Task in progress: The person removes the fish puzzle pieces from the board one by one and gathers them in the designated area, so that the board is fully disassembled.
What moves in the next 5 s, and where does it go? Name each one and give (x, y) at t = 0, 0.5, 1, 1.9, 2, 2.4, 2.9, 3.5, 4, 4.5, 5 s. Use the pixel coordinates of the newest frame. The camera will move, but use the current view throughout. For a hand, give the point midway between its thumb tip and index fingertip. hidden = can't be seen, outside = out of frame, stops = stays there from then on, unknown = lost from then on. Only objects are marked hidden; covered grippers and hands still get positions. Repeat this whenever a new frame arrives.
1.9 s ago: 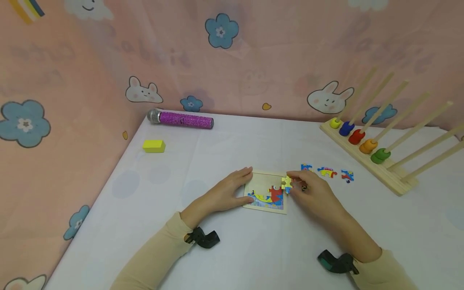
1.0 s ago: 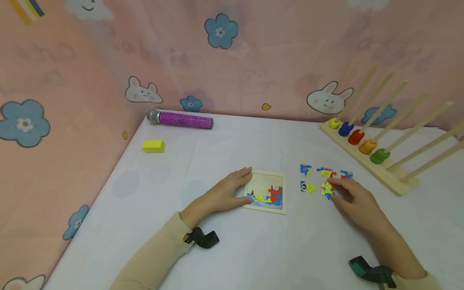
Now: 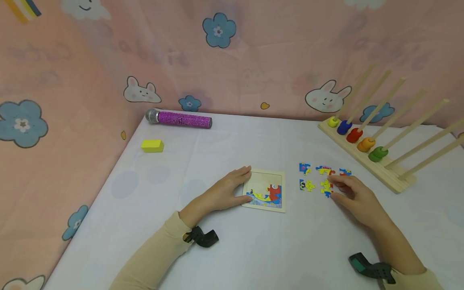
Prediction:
red fish-tail puzzle piece: (275, 193) (275, 193) (275, 193) (274, 192) (274, 192) (275, 193) (275, 192) (274, 192) (276, 188) (306, 182) (340, 189)
right hand: (334, 185) (330, 184) (309, 187) (278, 189) (278, 190) (278, 191) (279, 191) (279, 190) (282, 186) (310, 181) (344, 187)

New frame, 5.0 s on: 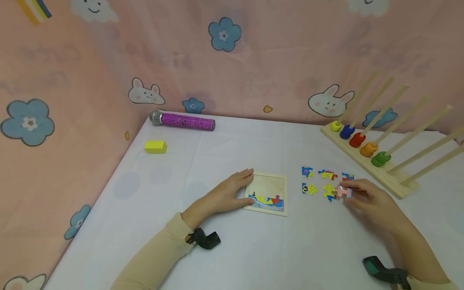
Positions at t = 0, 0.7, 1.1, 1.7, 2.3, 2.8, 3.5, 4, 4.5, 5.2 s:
right hand: (346, 191) (354, 195) (357, 192) (325, 187) (277, 191) (266, 195) (261, 198) stops

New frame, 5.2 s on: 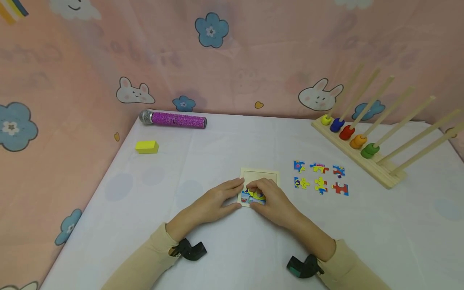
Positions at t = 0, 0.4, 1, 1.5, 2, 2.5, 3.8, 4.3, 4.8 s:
light blue corner puzzle piece: (246, 195) (247, 195) (274, 193) (300, 201) stops
right hand: (255, 195) (255, 194) (282, 190) (306, 198) (307, 200) (307, 199) (271, 196) (262, 199) (261, 201)

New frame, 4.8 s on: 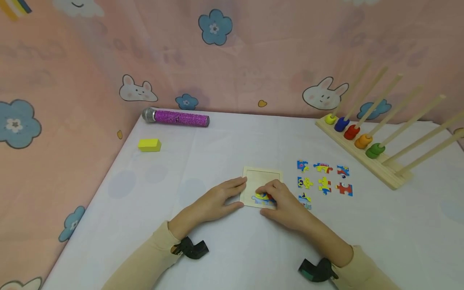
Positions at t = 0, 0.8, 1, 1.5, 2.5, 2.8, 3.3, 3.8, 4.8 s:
yellow and blue edge puzzle piece: (261, 198) (261, 198) (261, 199) (260, 199) (288, 195) (311, 200) (326, 206) stops
right hand: (264, 201) (265, 199) (265, 199) (264, 199) (291, 195) (311, 200) (329, 205) (329, 206) (324, 201)

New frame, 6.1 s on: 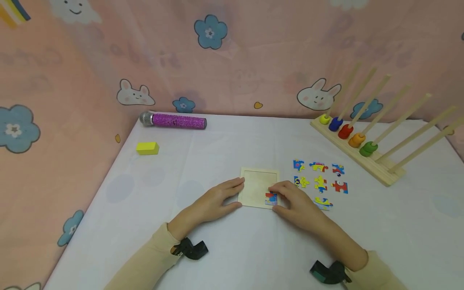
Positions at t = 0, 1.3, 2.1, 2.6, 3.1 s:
red and blue corner puzzle piece: (271, 198) (270, 199) (270, 199) (283, 194) (323, 197)
right hand: (275, 198) (277, 198) (276, 198) (289, 193) (325, 196)

